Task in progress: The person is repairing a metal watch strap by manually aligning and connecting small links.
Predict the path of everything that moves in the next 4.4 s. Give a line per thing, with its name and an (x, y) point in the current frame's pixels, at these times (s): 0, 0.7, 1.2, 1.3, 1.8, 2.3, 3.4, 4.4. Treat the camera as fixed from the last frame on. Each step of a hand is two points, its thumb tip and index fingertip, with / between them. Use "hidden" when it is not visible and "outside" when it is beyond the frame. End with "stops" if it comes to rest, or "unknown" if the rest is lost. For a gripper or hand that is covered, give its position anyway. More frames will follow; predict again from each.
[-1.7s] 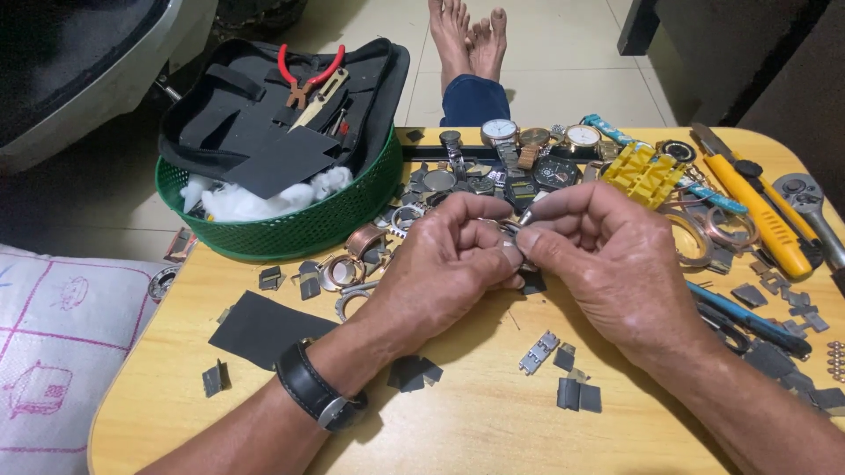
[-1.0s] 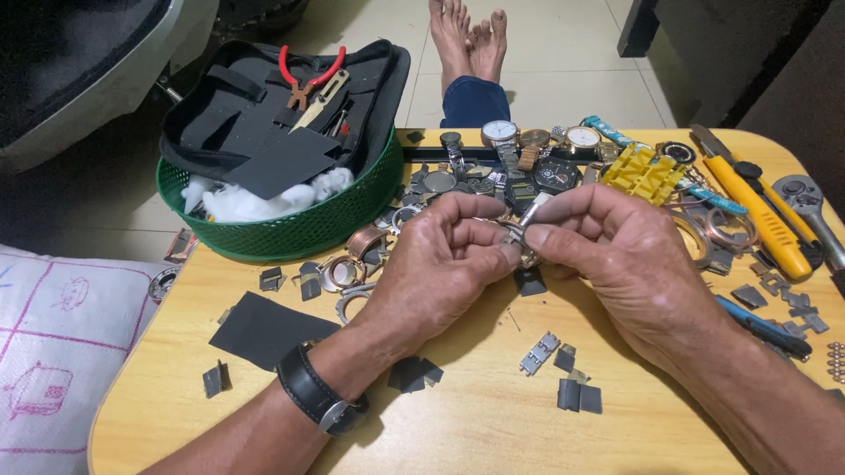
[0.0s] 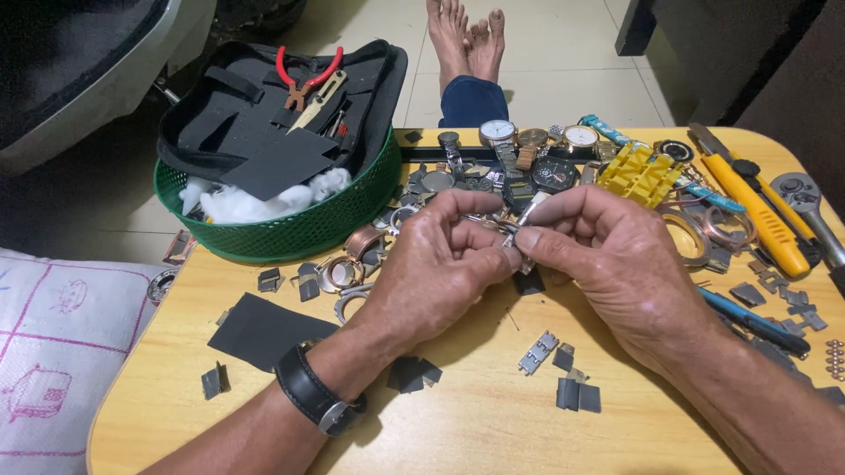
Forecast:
left hand: (510, 259)/(496, 201) (518, 269)/(505, 203) (508, 251)/(498, 196) (507, 247)/(498, 204) (512, 249)/(514, 246) (511, 245)/(518, 245) (504, 248)/(518, 233) (507, 248)/(521, 241)
right hand: (533, 246)/(531, 224) (534, 248)/(527, 226) (541, 241)/(529, 239) (545, 238)/(529, 228) (540, 234)/(531, 234) (537, 232)/(526, 251) (547, 223)/(530, 252) (544, 222)/(526, 257)

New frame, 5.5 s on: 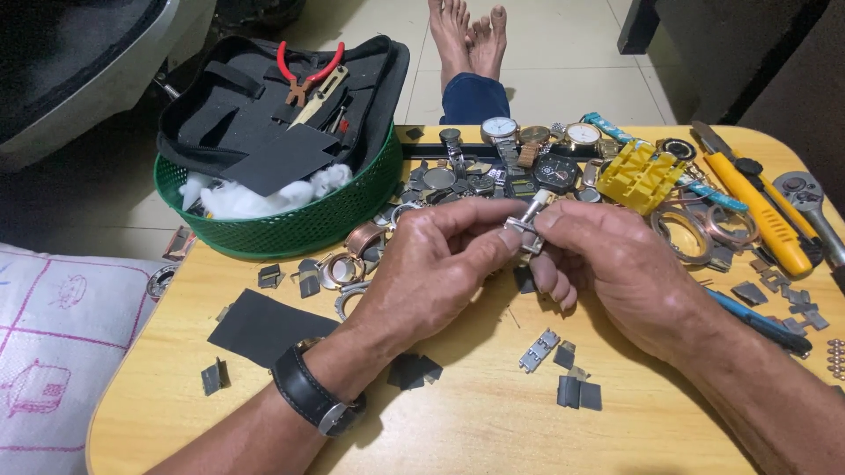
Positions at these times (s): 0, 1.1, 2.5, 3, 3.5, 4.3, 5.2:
left hand: (511, 246)/(527, 213) (507, 253)/(495, 194) (520, 248)/(520, 233) (513, 252)/(519, 242) (511, 253)/(519, 243) (512, 252)/(520, 241) (518, 253)/(526, 252)
right hand: (552, 221)/(530, 244) (531, 231)/(531, 278) (543, 224)/(522, 246) (543, 224)/(520, 257) (542, 226)/(522, 259) (539, 224)/(521, 252) (536, 222)/(534, 265)

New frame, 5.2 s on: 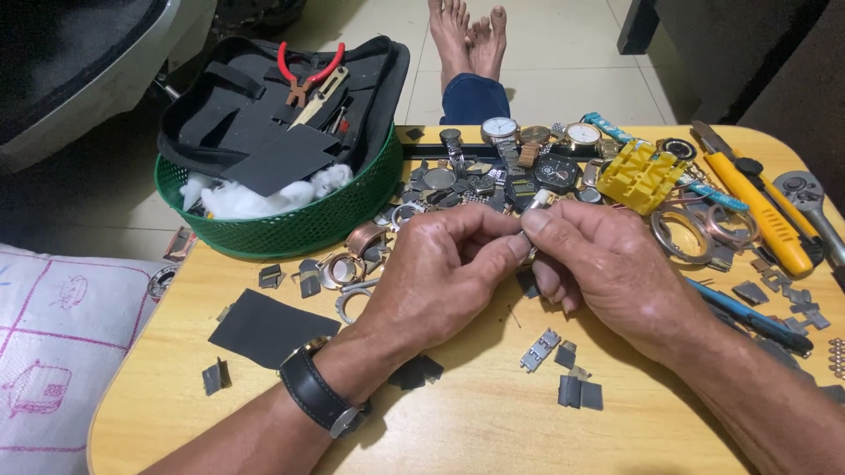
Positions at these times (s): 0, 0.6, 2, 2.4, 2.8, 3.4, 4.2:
left hand: (520, 252)/(527, 250) (510, 241)/(520, 234) (517, 241)/(522, 234) (514, 241)/(522, 235) (524, 247)/(529, 245) (519, 241)/(529, 225) (505, 236)/(514, 211)
right hand: (537, 221)/(535, 263) (547, 221)/(528, 244) (549, 217)/(531, 244) (545, 220)/(526, 247) (543, 215)/(534, 251) (555, 206)/(534, 237) (546, 219)/(525, 247)

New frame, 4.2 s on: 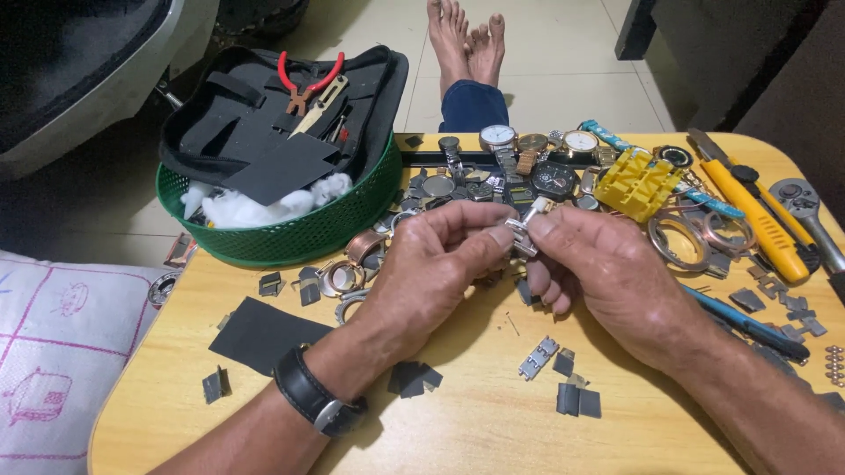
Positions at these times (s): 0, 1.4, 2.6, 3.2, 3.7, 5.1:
silver metal link watch strap: (523, 234) (534, 249) (521, 238) (524, 245) stops
left hand: (504, 245)/(514, 220) (516, 251)/(527, 237) (508, 251)/(517, 249) (519, 255)/(523, 261) (520, 257)/(524, 255) (521, 257)/(526, 255)
right hand: (545, 227)/(525, 255) (542, 223)/(526, 259) (534, 225)/(521, 266) (531, 222)/(538, 274) (538, 222)/(538, 267) (533, 223)/(531, 265)

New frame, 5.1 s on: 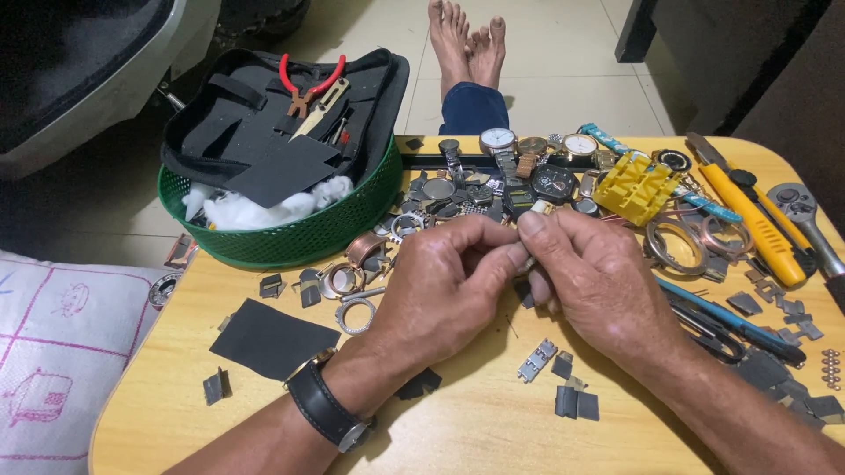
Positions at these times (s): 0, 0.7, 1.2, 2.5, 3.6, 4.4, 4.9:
left hand: (521, 259)/(525, 257) (523, 260)/(528, 265) (522, 257)/(526, 262) (510, 242)/(518, 220) (510, 246)/(511, 223) (514, 248)/(527, 228) (504, 240)/(512, 227)
right hand: (532, 225)/(530, 267) (538, 219)/(530, 265) (537, 222)/(532, 263) (551, 221)/(536, 245) (532, 229)/(526, 244) (535, 234)/(524, 244) (527, 247)/(517, 248)

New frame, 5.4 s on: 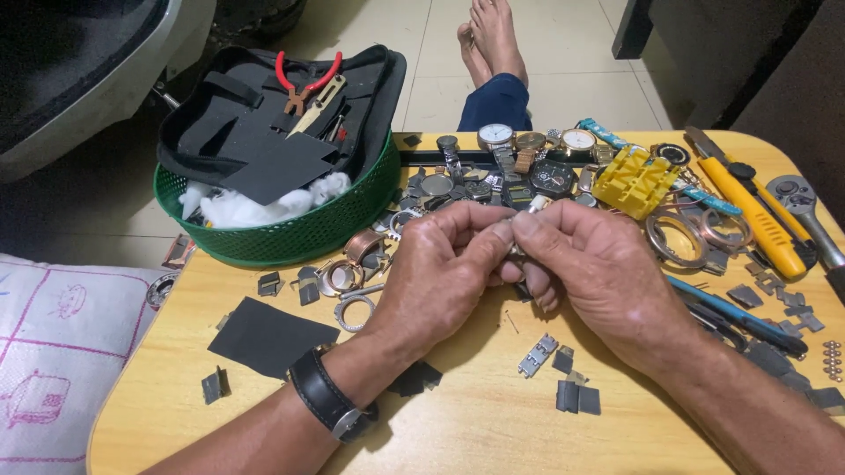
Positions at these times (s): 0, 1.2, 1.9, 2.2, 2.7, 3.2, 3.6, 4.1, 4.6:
left hand: (509, 240)/(520, 227) (496, 240)/(507, 225) (506, 249)/(522, 234) (502, 241)/(513, 230) (499, 241)/(510, 229) (499, 243)/(510, 232) (500, 246)/(513, 233) (515, 250)/(525, 245) (520, 248)/(530, 244)
right hand: (529, 228)/(517, 244) (515, 250)/(508, 261) (516, 247)/(513, 259) (522, 242)/(518, 244) (519, 255)/(512, 242) (520, 251)/(512, 243) (517, 258)/(510, 250) (535, 221)/(527, 228) (537, 217)/(528, 245)

